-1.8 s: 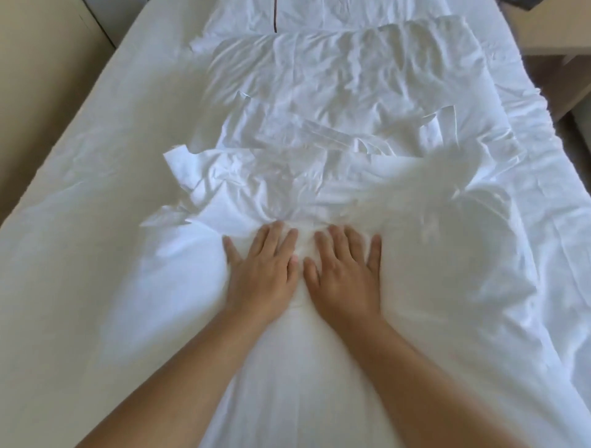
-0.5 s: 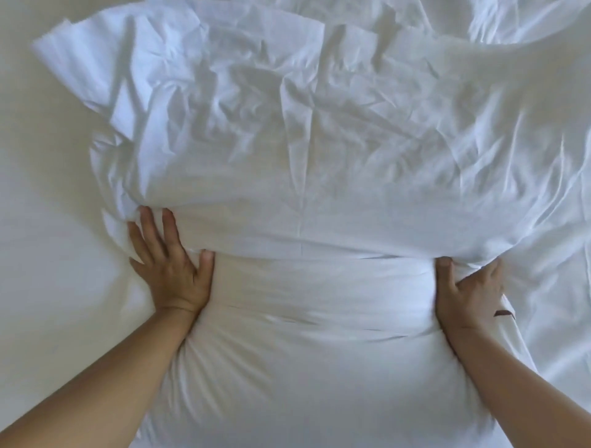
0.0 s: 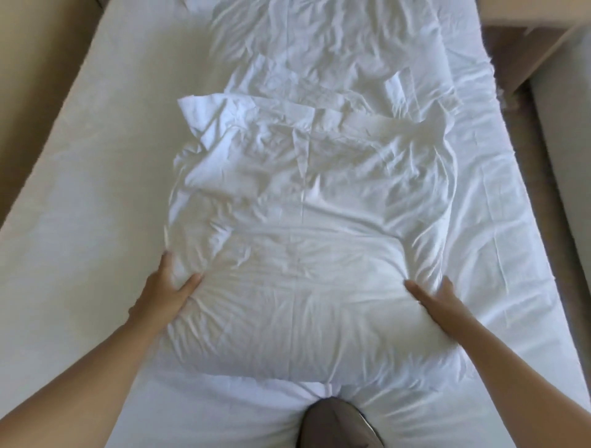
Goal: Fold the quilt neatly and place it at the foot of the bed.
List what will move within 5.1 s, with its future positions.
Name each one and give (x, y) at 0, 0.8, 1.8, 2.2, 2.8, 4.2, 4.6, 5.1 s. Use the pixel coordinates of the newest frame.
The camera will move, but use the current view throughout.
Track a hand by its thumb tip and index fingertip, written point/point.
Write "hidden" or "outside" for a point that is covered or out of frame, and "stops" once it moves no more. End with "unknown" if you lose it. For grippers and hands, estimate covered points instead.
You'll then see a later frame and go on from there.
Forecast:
white quilt: (314, 222) (312, 307) hidden hidden hidden (310, 331) (301, 239) (305, 240)
left hand: (202, 272)/(168, 253) (44, 370)/(89, 340) unknown
right hand: (403, 279)/(436, 280) (539, 415)/(515, 413) unknown

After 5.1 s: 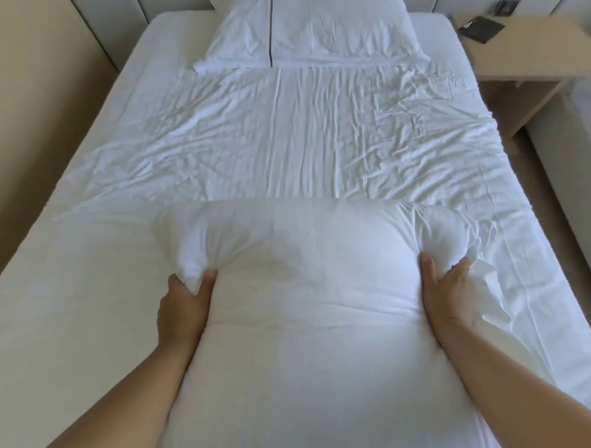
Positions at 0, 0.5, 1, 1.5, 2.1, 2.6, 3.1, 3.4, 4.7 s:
white quilt: (319, 323) (319, 360) (312, 341) (305, 345) (317, 352) (318, 336) (324, 362) (329, 348) (313, 349)
left hand: (213, 266)/(189, 282) (264, 297)/(265, 240) (270, 256)/(261, 223) (269, 249)/(262, 220) (246, 288)/(232, 245) (243, 260)/(228, 231) (240, 289)/(223, 254) (308, 395)/(303, 337) (279, 262)/(262, 225)
right hand: (427, 254)/(456, 263) (365, 290)/(390, 228) (347, 250)/(364, 218) (336, 245)/(351, 217) (401, 282)/(417, 239) (399, 255)/(415, 225) (410, 280)/(427, 247) (345, 391)/(358, 330) (405, 258)/(420, 225)

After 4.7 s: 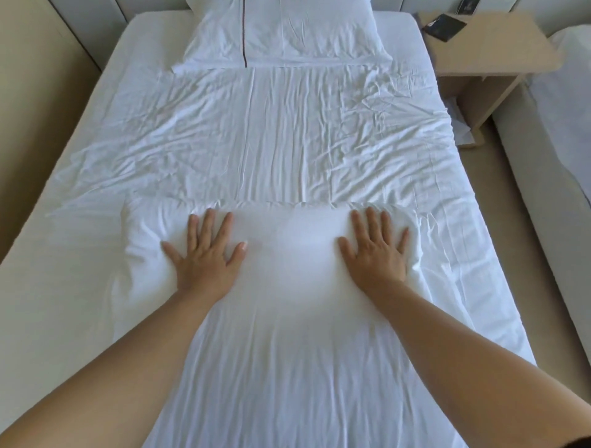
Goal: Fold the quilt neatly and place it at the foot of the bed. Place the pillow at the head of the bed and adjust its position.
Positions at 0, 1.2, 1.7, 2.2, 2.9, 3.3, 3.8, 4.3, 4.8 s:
white quilt: (286, 323) (288, 270) stops
left hand: (241, 244)/(228, 215) outside outside unknown
right hand: (344, 239)/(359, 212) outside unknown

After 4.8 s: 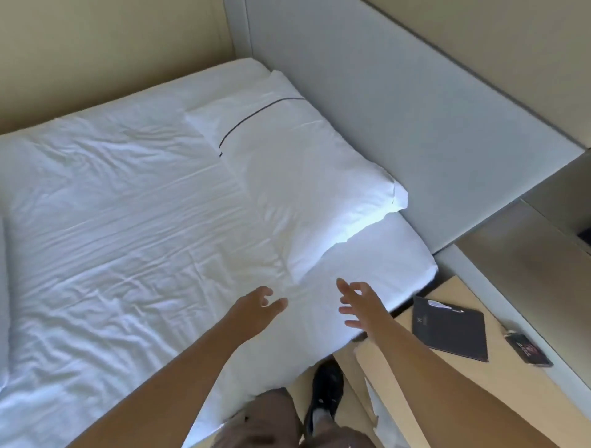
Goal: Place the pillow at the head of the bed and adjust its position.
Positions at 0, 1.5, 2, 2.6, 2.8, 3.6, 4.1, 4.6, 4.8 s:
white pillow with brown stripe: (295, 176) (345, 279) (430, 364) (438, 371) (411, 277) stops
left hand: (287, 299)/(274, 293) (275, 227)/(275, 235) (386, 321)/(382, 320) (449, 404)/(410, 398) (466, 410)/(426, 398) outside outside outside outside
right hand: (334, 278)/(346, 286) (403, 326)/(391, 323) outside outside outside outside/(158, 418) outside outside outside

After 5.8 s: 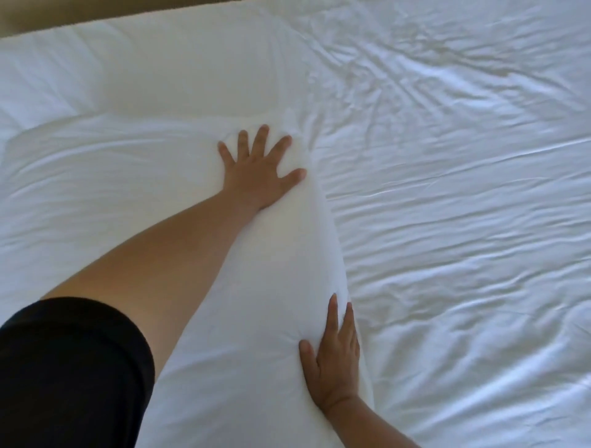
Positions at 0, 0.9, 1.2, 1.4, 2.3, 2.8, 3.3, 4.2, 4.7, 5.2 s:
white quilt: (203, 286) (201, 307) (200, 342) (253, 436) outside outside outside outside outside outside
left hand: (301, 171)/(285, 138) (6, 362)/(45, 363) outside/(35, 418) outside unknown
right hand: (299, 335)/(335, 295) (265, 295)/(312, 286) (302, 329)/(320, 319) outside/(404, 417) unknown

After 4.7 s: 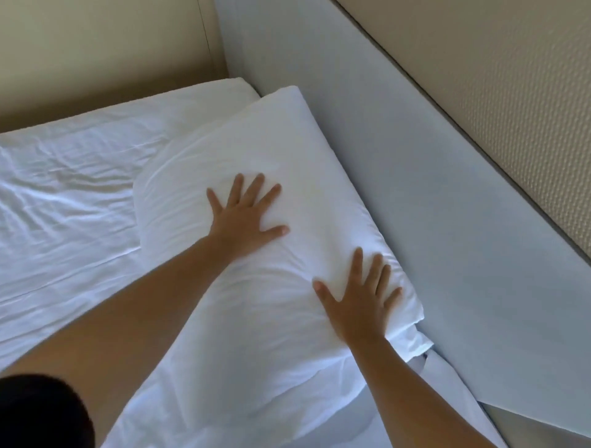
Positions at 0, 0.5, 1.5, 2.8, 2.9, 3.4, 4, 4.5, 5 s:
white quilt: (272, 259) (287, 247) (268, 260) (390, 440) stops
white pillow with brown stripe: (452, 393) (452, 393) (452, 393) outside outside outside (379, 383) (307, 256) (293, 236)
left hand: (287, 225)/(276, 184) (321, 175)/(318, 149) (285, 321)/(258, 276) outside outside outside outside (41, 334)/outside (197, 203)/(145, 199)
right hand: (317, 279)/(362, 249) (324, 269)/(355, 249) (334, 306)/(360, 278) outside outside outside outside (531, 421)/(552, 409) (324, 227)/(371, 230)

